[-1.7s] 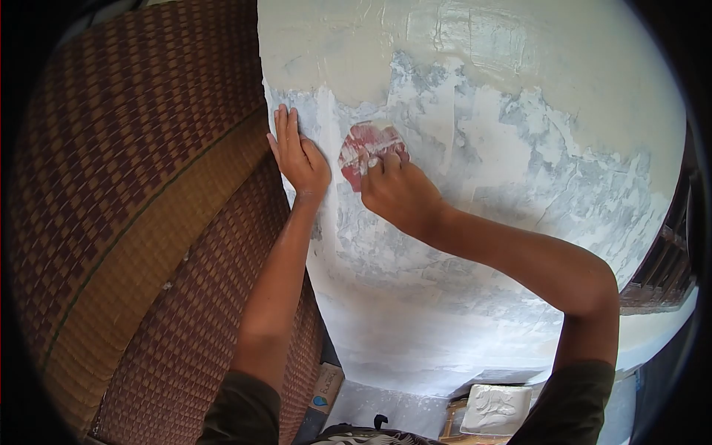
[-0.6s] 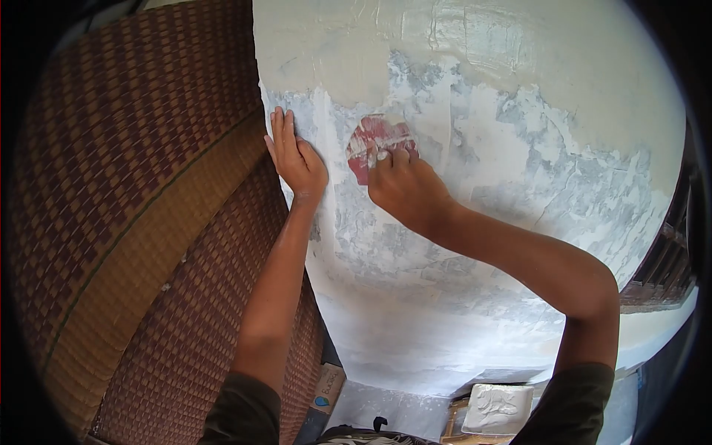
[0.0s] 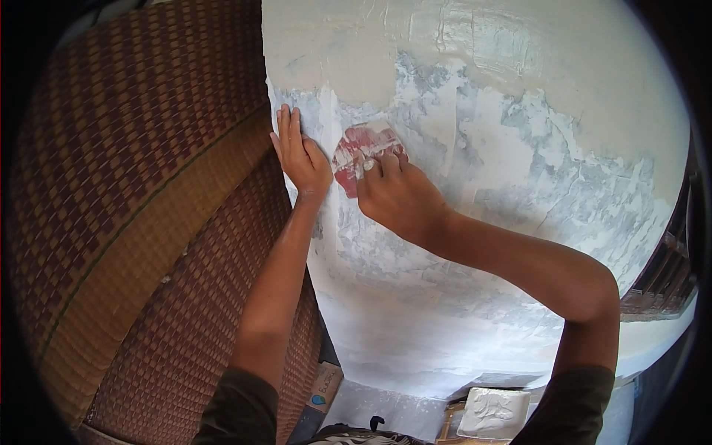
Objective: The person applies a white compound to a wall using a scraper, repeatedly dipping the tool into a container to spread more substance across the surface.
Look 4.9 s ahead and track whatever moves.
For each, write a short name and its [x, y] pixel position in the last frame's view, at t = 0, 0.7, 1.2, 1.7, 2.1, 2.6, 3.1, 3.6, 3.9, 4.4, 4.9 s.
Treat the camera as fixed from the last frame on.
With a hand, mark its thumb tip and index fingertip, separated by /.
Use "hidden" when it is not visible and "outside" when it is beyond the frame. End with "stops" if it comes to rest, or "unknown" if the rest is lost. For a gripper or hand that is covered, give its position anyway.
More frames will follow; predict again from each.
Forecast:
red plastic scraper: [367, 156] [347, 86] [334, 91] [343, 82] [341, 145] [361, 186] [442, 291] [469, 380] [476, 423] [500, 437] [502, 436]
right hand: [389, 178]/[388, 180] [366, 127]/[364, 125] [351, 130]/[350, 128] [362, 124]/[360, 122] [365, 172]/[362, 170] [382, 216]/[380, 214] [442, 310]/[440, 303] [467, 392]/[464, 386] [474, 433]/[472, 426] [500, 444]/[497, 438] [502, 442]/[501, 440]

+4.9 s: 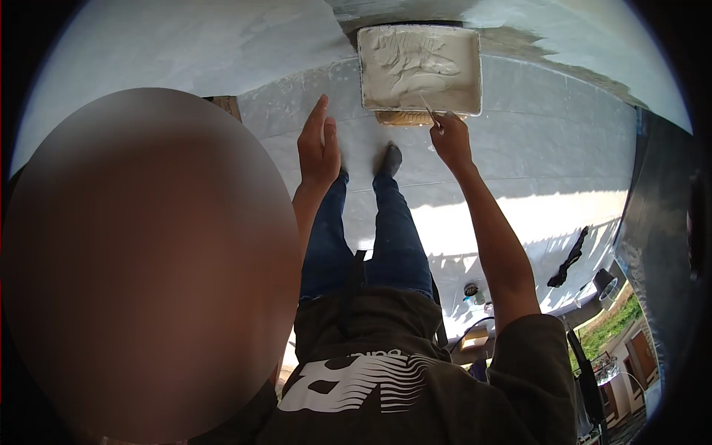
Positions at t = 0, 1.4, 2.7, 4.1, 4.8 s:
red plastic scraper: [431, 112] [452, 115] [419, 120] [431, 64] [407, 40]
left hand: [329, 119]/[325, 97] [349, 126]/[346, 112] [343, 126]/[335, 111] [333, 116]/[326, 99] [331, 120]/[325, 106]
right hand: [434, 125]/[433, 120] [459, 121]/[456, 116] [428, 128]/[419, 124] [434, 71]/[434, 72] [408, 47]/[407, 43]

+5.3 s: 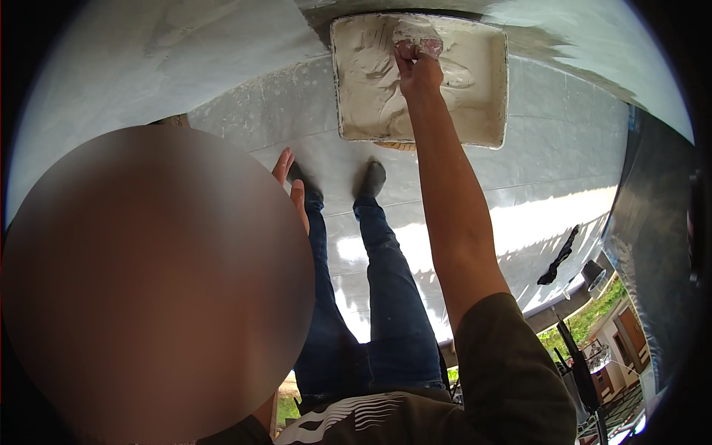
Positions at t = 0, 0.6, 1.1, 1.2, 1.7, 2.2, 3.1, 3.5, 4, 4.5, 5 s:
red plastic scraper: [417, 41] [477, 51] [433, 49] [432, 61] [522, 145] hidden hidden hidden hidden hidden hidden
left hand: [299, 179]/[287, 152] [301, 182]/[289, 154] [315, 185]/[301, 155] unknown
right hand: [420, 49]/[415, 45] [475, 55]/[475, 54] [443, 59]/[438, 54] [442, 70]/[434, 62] [530, 178]/[521, 145] unknown

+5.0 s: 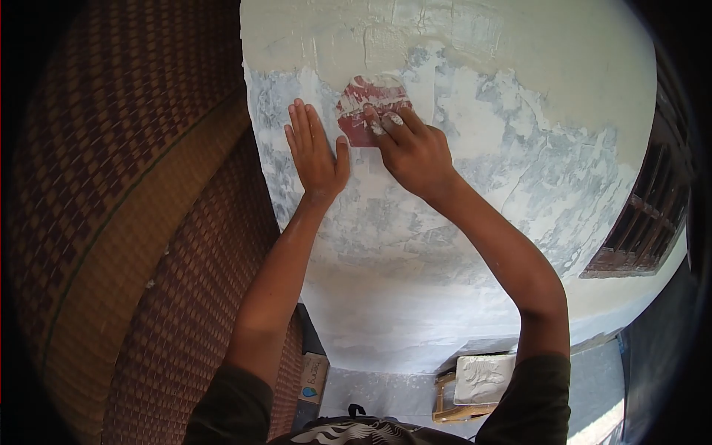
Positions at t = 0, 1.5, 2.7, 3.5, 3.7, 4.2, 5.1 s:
red plastic scraper: [373, 110] [396, 92] [374, 131] [349, 58] [359, 62] [368, 48] [381, 69]
right hand: [387, 133]/[380, 122] [408, 119]/[407, 116] [390, 148]/[380, 135] [370, 91]/[363, 82] [373, 88]/[366, 81] [381, 82]/[378, 80] [398, 105]/[396, 101]

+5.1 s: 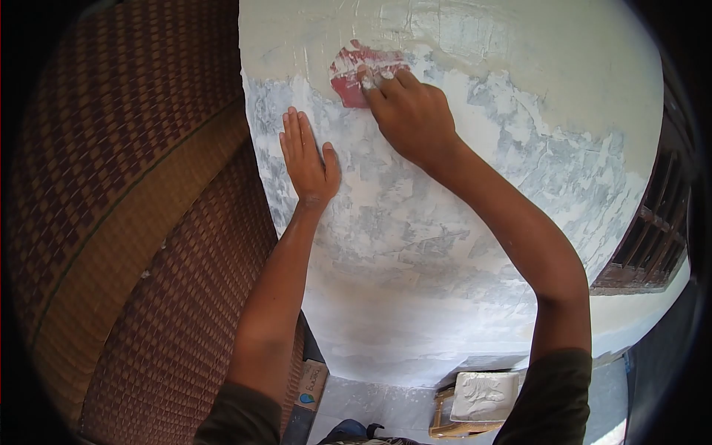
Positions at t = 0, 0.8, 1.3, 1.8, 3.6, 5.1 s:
red plastic scraper: [366, 75] [389, 85] [398, 85] [398, 75] [359, 136] [335, 122]
right hand: [384, 111]/[382, 106] [402, 117]/[395, 109] [409, 117]/[405, 114] [411, 108]/[406, 105] [378, 154]/[360, 129] [355, 148]/[350, 145]

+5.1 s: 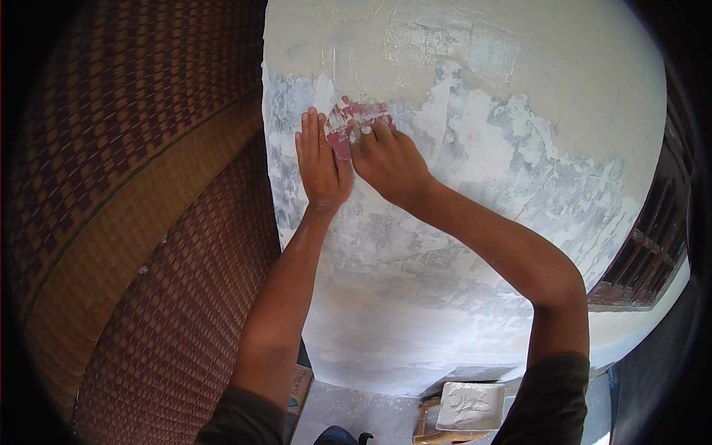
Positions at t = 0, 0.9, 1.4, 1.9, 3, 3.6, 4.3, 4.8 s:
red plastic scraper: [357, 127] [365, 62] [415, 68] [422, 58] [378, 101] [391, 146] [399, 167] [406, 73]
right hand: [375, 155]/[371, 152] [379, 89]/[377, 87] [428, 99]/[423, 91] [431, 86]/[431, 85] [390, 132]/[390, 132] [406, 157]/[392, 138] [416, 186]/[401, 164] [420, 100]/[417, 95]

